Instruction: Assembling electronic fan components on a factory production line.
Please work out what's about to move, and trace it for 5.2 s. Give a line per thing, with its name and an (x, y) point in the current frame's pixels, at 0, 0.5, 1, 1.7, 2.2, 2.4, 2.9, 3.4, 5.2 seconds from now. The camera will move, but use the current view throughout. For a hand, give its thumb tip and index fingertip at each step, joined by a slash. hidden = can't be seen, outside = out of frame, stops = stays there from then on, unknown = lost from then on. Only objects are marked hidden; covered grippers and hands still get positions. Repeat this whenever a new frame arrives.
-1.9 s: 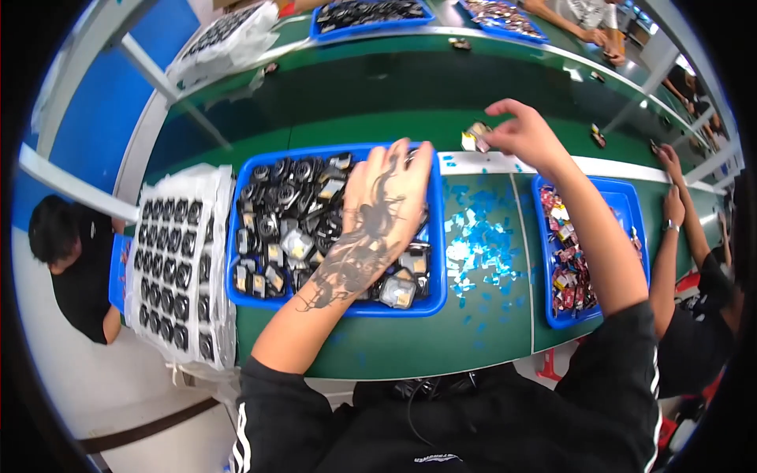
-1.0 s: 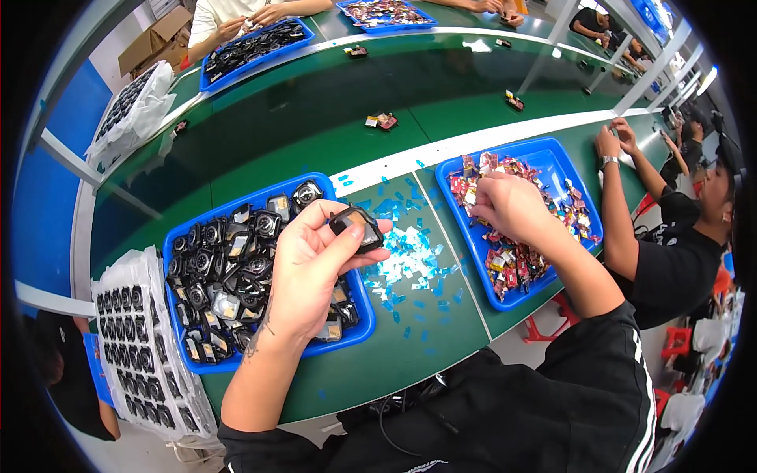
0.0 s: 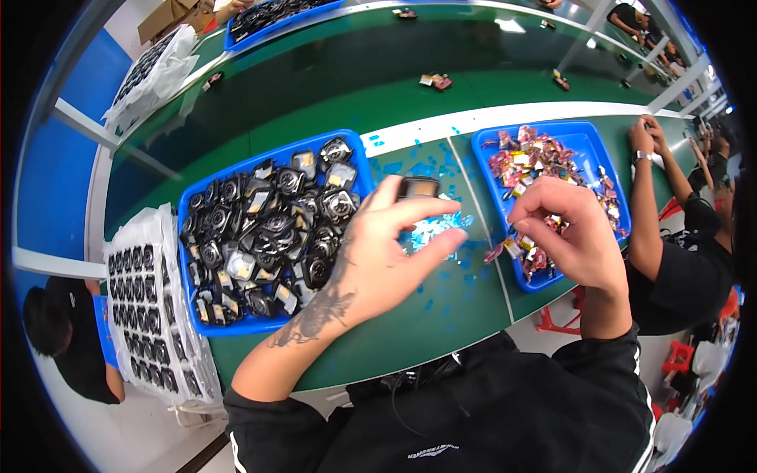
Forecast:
black square plastic housing: (419, 189) (426, 213) (402, 196) (416, 197) (433, 195) (435, 194) (435, 198) (426, 185) (441, 203)
red circuit board with battery: (504, 248) (459, 236) (434, 211) (431, 259) (432, 235) (433, 233) (435, 231) (439, 227) (455, 221)
left hand: (453, 240)/(452, 209) (451, 252)/(452, 239) (440, 231)/(439, 221) (417, 208)/(419, 167) (430, 220)/(435, 184) (431, 222)/(436, 185) (429, 224)/(435, 187) (414, 205)/(422, 162) (442, 243)/(448, 203)
right hand: (524, 224)/(520, 218) (472, 232)/(474, 225) (485, 230)/(475, 220) (447, 233)/(443, 213) (444, 217)/(447, 208) (446, 216)/(447, 206) (445, 216)/(449, 207) (443, 243)/(460, 212) (465, 226)/(487, 207)

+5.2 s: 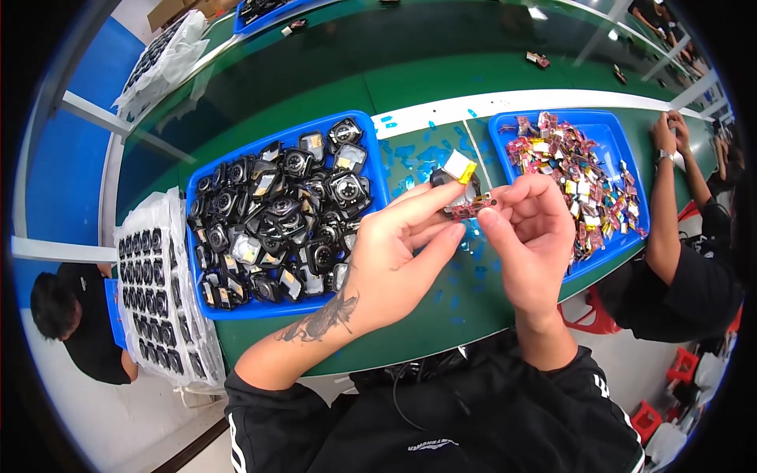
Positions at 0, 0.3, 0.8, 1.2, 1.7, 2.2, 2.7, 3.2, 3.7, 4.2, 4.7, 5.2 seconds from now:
black square plastic housing: (454, 187) (446, 184) (447, 185) (456, 156) (436, 61) (454, 47) stops
red circuit board with battery: (468, 207) (459, 203) (446, 204) (446, 171) (429, 64) (452, 51) stops
black square plastic housing: hidden hidden hidden hidden (235, 227) (286, 212) (653, 280) (453, 125) (318, 198) (361, 227) (385, 213) (382, 223)
red circuit board with battery: hidden hidden hidden hidden hidden hidden hidden (532, 165) (496, 198) (475, 233) (483, 235) (473, 233)
left hand: (455, 229)/(463, 187) (451, 222)/(457, 177) (443, 210)/(421, 157) (434, 196)/(386, 133) unknown
right hand: (481, 213)/(506, 193) (473, 207)/(501, 201) (460, 206)/(487, 183) (465, 172)/(479, 122) (438, 69)/(447, 54) (364, 204)/(354, 166) (434, 234)/(421, 210) (528, 169)/(534, 160) (520, 193)/(508, 186) (476, 222)/(469, 223) (485, 217)/(482, 229) (488, 210)/(480, 222)

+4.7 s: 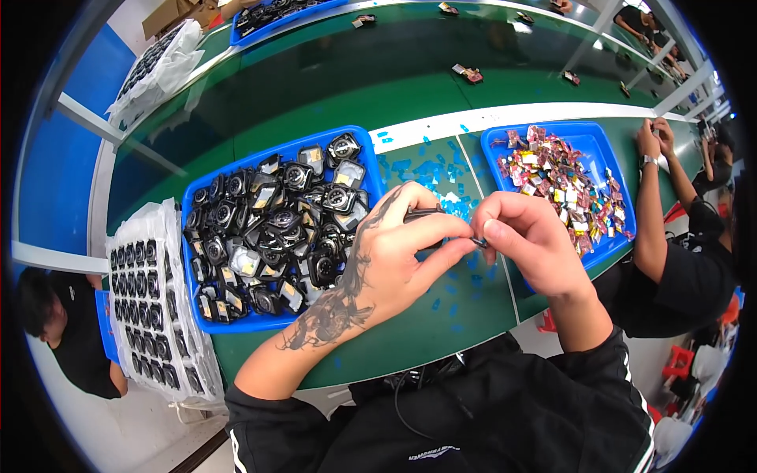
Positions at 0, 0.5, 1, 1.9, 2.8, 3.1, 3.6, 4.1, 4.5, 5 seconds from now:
black square plastic housing: (422, 215) (421, 224) (424, 236) (422, 233) (437, 212) (432, 202) (429, 190) (442, 181) (446, 189) (436, 186)
red circuit board with battery: (480, 242) (470, 241) (472, 239) (467, 225) (423, 252) (441, 227) (443, 219) (447, 230) (443, 240) (441, 228)
left hand: (453, 242)/(460, 228) (456, 244)/(456, 228) (461, 245)/(461, 233) (451, 234)/(450, 220) (428, 208)/(424, 179) (425, 206)/(419, 185) (427, 203)/(427, 163) (437, 210)/(445, 167) (435, 215)/(442, 174) (424, 191)/(434, 164)
right hand: (481, 226)/(479, 238) (484, 219)/(477, 231) (485, 235)/(481, 231) (473, 220)/(476, 206) (446, 248)/(440, 235) (465, 223)/(461, 208) (456, 209)/(451, 185) (453, 207)/(457, 196) (453, 206)/(469, 205) (449, 235)/(456, 210)

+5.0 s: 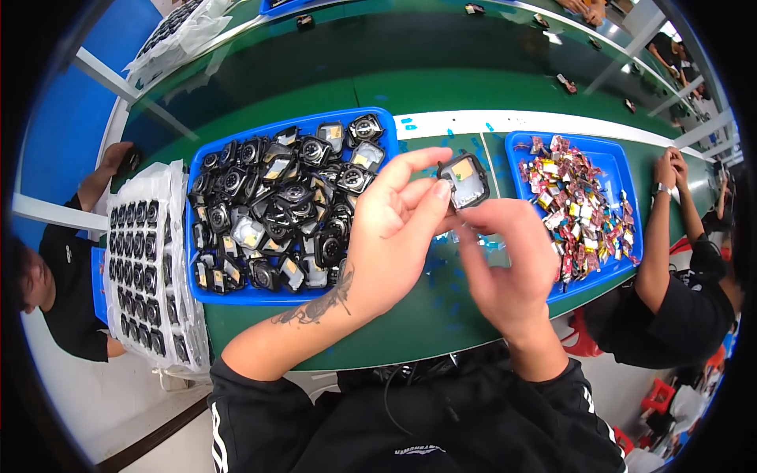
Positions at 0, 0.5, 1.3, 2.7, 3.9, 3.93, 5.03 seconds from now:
black square plastic housing: (464, 181) (477, 196) (482, 201) (443, 84) (534, 87) stops
red circuit board with battery: (457, 225) (498, 232) (490, 225) (439, 90) (532, 89) stops
black square plastic housing: hidden hidden hidden hidden (420, 165) (421, 167) (408, 182)
red circuit board with battery: hidden hidden hidden hidden (574, 149) (575, 150) (468, 210)
left hand: (446, 184)/(458, 159) (451, 222)/(483, 199) (471, 243)/(481, 216) (347, 191)/(362, 155) (433, 196)/(451, 176) (441, 202)/(456, 179) (459, 204)/(458, 200)
right hand: (464, 233)/(476, 209) (507, 234)/(505, 217) (487, 236)/(512, 199) (462, 92)/(466, 73) (587, 139)/(581, 116) (585, 145)/(578, 120) (469, 219)/(475, 182)

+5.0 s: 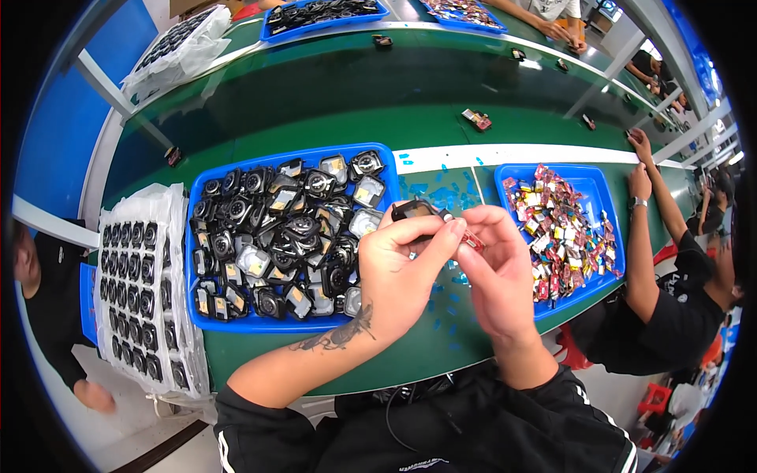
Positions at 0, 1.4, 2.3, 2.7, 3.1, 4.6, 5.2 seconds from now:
black square plastic housing: (414, 214) (447, 211) (471, 218) (464, 216) (474, 219) (481, 237) (460, 228)
red circuit board with battery: (468, 238) (478, 257) (469, 250) (476, 251) (488, 251) (479, 251) (466, 237)
left hand: (461, 232)/(459, 229) (449, 231)/(445, 179) (454, 246)/(467, 201) (448, 226)/(450, 182) (456, 250)/(485, 231) (461, 262)/(489, 229) (449, 242)/(449, 180)
right hand: (469, 246)/(473, 213) (488, 232)/(484, 220) (464, 235)/(484, 231) (482, 241)/(499, 220) (499, 252)/(503, 235) (485, 256)/(499, 208) (473, 231)/(481, 191)

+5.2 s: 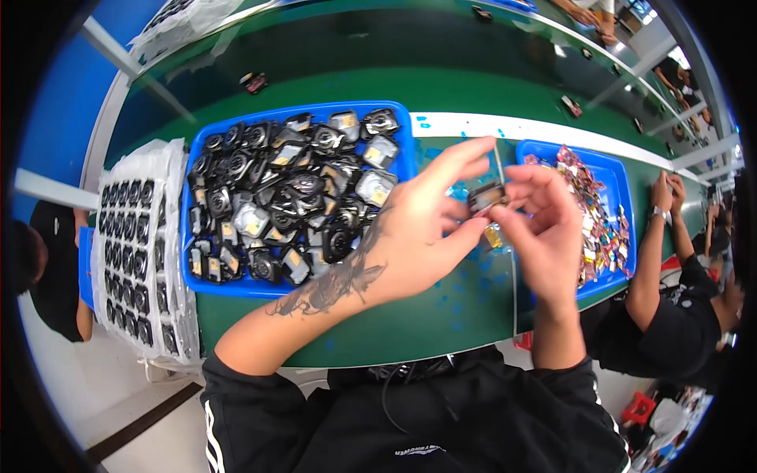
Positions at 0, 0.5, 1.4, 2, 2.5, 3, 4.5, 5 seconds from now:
black square plastic housing: (486, 197) (481, 87) (533, 81) stops
red circuit board with battery: (488, 210) (475, 91) (518, 86) stops
black square plastic housing: hidden hidden (466, 217) (468, 199) (468, 195) (466, 194) (468, 190) (464, 184)
red circuit board with battery: hidden hidden (531, 236) (495, 251) (512, 220) (501, 217) (498, 214) (494, 227)
left hand: (471, 213)/(476, 145) (372, 188)/(393, 154) (487, 185)/(500, 215) (503, 224)/(508, 237) (498, 242)/(498, 228) (487, 233)/(490, 220) (490, 225)/(498, 223) (498, 220)/(498, 210)
right hand: (496, 205)/(508, 163) (486, 90)/(498, 76) (561, 223)/(563, 202) (533, 244)/(532, 226) (523, 216)/(527, 208) (510, 240)/(521, 234) (520, 225)/(517, 195) (524, 230)/(527, 219)

